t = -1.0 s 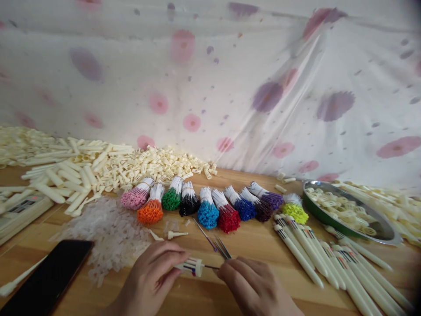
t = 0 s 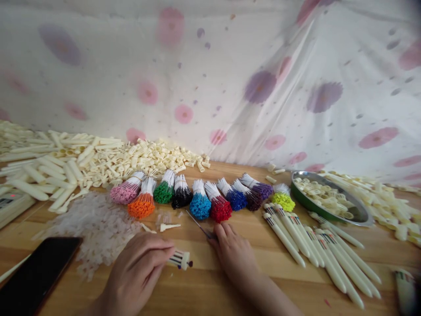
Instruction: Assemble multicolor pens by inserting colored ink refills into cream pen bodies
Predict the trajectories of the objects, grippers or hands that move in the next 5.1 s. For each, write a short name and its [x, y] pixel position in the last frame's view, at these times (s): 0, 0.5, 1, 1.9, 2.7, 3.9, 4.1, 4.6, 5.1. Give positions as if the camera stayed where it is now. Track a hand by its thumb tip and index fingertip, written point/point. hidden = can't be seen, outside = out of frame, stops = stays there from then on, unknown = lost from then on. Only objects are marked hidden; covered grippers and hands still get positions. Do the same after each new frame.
cream multicolor pen body: [178, 259] [170, 251] [171, 250] [184, 258] [180, 254] [171, 245] [171, 246] [175, 249] [181, 255]
dark-tipped ink refill: [190, 263] [184, 256] [185, 254] hidden hidden hidden hidden hidden hidden
teal metal tweezers: [210, 233] [209, 254] [194, 261] [202, 259] [211, 262] [226, 255] stops
purple-tipped ink refill: hidden hidden hidden hidden hidden hidden hidden [259, 192] [215, 250]
left hand: [161, 252]/[174, 256] [155, 246]/[166, 251] [155, 245]/[166, 250] [167, 257]/[182, 250] [165, 249]/[177, 253] [174, 253]/[173, 239] [174, 251]/[174, 239] [171, 251]/[174, 247] [175, 261]/[180, 251]
right hand: [215, 241]/[215, 240] [207, 258]/[205, 260] [195, 262]/[201, 273] [207, 260]/[208, 275] [215, 261]/[211, 260] [262, 186]/[265, 182] [256, 187]/[258, 184] [270, 193]/[277, 203] [240, 252]/[247, 264]

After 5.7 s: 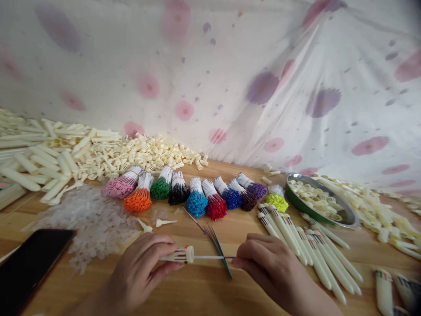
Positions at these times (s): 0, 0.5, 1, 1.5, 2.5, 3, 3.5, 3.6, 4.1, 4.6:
cream multicolor pen body: [180, 255] [182, 256] [185, 265] [186, 267] [183, 265] [179, 255] [176, 249] [176, 249] [176, 251] [180, 258]
teal metal tweezers: [221, 252] [221, 252] [221, 252] [221, 252] [221, 252] [224, 235] [225, 258] [223, 260] [216, 261] [209, 264]
purple-tipped ink refill: [214, 257] [208, 261] [209, 267] [210, 266] [198, 266] [191, 253] [188, 247] [188, 247] [189, 250] hidden
left hand: [176, 261]/[177, 251] [175, 267]/[179, 253] [177, 274]/[182, 257] [181, 274]/[186, 259] [174, 270]/[180, 258] [174, 261]/[177, 249] [172, 254]/[173, 244] [172, 255]/[173, 244] [173, 259]/[174, 248] [172, 266]/[177, 251]
right hand: [236, 255]/[242, 270] [225, 262]/[230, 279] [224, 264]/[226, 279] [225, 267]/[226, 283] [216, 244]/[222, 240] [219, 238]/[218, 241] [214, 260]/[207, 253] [212, 262]/[205, 259] [209, 263]/[203, 266] [210, 266]/[203, 271]

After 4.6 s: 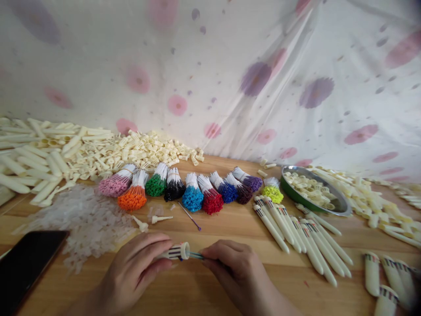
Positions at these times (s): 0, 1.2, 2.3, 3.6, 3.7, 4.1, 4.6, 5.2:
cream multicolor pen body: [176, 252] [170, 249] [166, 243] [168, 248] stops
teal metal tweezers: [199, 256] [212, 236] [221, 244] stops
left hand: [167, 261]/[173, 246] [169, 251]/[168, 244] [167, 250]/[165, 240] [169, 253]/[166, 245] [169, 253]/[166, 244] [168, 253]/[166, 243] [170, 253]/[167, 244] [168, 249]/[166, 243]
right hand: [204, 259]/[198, 264] [214, 235]/[218, 241] [268, 187]/[271, 186] [278, 184]/[281, 182] [278, 184]/[281, 181] [273, 180]/[278, 177] [266, 179]/[268, 179] [269, 199]/[272, 207]

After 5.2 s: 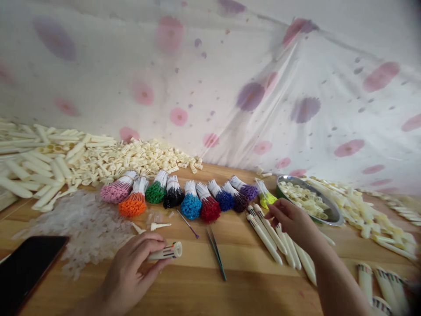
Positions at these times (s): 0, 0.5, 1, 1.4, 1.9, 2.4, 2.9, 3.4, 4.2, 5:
cream multicolor pen body: [167, 252] [170, 253] [173, 256] [174, 257] [178, 261] [176, 260] [181, 266] [176, 260] [170, 271] [172, 267]
teal metal tweezers: [217, 254] [217, 254] [217, 254] [217, 254] [217, 254] [217, 254] [217, 254] [213, 238] [203, 273] [202, 285]
yellow-tipped ink refill: [262, 213] [206, 253] [201, 259] [202, 260] [201, 261] [199, 262] [195, 268] [191, 261] [172, 281] [179, 276]
left hand: [167, 255]/[165, 250] [165, 256]/[166, 247] [170, 259]/[172, 249] [169, 260]/[175, 249] [175, 264]/[178, 254] [172, 263]/[176, 253] [175, 269]/[180, 259] [171, 264]/[173, 255] [159, 262]/[165, 263] [159, 259]/[164, 268]
right hand: [265, 208]/[268, 216] [231, 253]/[234, 265] [219, 259]/[225, 275] [220, 259]/[223, 274] [215, 261]/[219, 276] [215, 263]/[217, 275] [197, 281]/[196, 272] [209, 241]/[215, 242] [209, 275]/[209, 284] [198, 287]/[201, 295]

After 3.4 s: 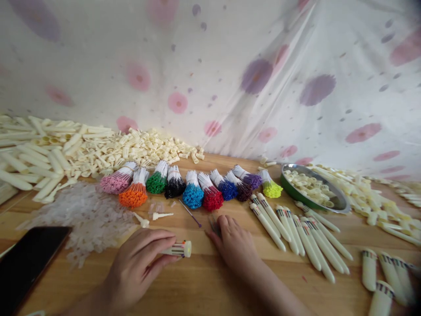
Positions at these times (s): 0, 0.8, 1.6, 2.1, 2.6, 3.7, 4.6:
cream multicolor pen body: [178, 249] [172, 259] [174, 256] [179, 254] [185, 260] [182, 263] [180, 261]
teal metal tweezers: [215, 226] [206, 263] [205, 274] [209, 263] [205, 264] [209, 270] [209, 265]
yellow-tipped ink refill: [193, 250] [174, 269] [181, 264] hidden hidden hidden hidden
left hand: [173, 253]/[174, 244] [161, 251]/[167, 252] [161, 248]/[165, 257] [171, 256]/[178, 246] [171, 263]/[185, 247] [178, 260]/[186, 256] [174, 260]/[178, 255]
right hand: [211, 229]/[218, 230] [212, 263]/[212, 272] [200, 274]/[204, 282] [210, 259]/[214, 277] [210, 260]/[215, 281] [218, 274]/[218, 295] [217, 266]/[216, 284]

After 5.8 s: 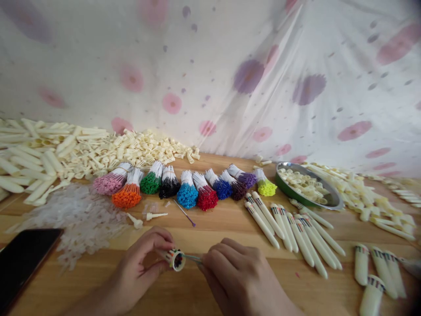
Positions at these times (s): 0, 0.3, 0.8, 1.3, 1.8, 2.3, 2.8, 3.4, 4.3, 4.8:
cream multicolor pen body: [172, 258] [175, 259] [174, 258] [162, 243] [115, 196] [121, 230] [112, 247] [123, 247] [120, 246] [130, 241]
teal metal tweezers: [195, 258] [193, 263] [194, 264] [208, 238] [216, 224] [219, 231] stops
cream plastic pen plunger: [155, 215] [155, 215] [155, 215] [155, 215] [155, 215] [146, 225] [123, 249] [121, 249] [133, 237] [147, 232]
left hand: [166, 257]/[172, 252] [171, 256]/[176, 253] [170, 255]/[174, 254] [156, 242]/[157, 243] [121, 200]/[112, 197] [123, 234]/[118, 228] [115, 246]/[110, 240] [120, 248]/[118, 243] [127, 249]/[122, 245] [132, 244]/[133, 237]
right hand: [206, 258]/[207, 280] [206, 258]/[205, 280] [209, 259]/[205, 279] [212, 237]/[212, 244] [211, 220]/[217, 223] [149, 218]/[144, 217] [141, 257]/[128, 245] [129, 260]/[116, 259] [136, 239]/[138, 238] [146, 224]/[153, 237]

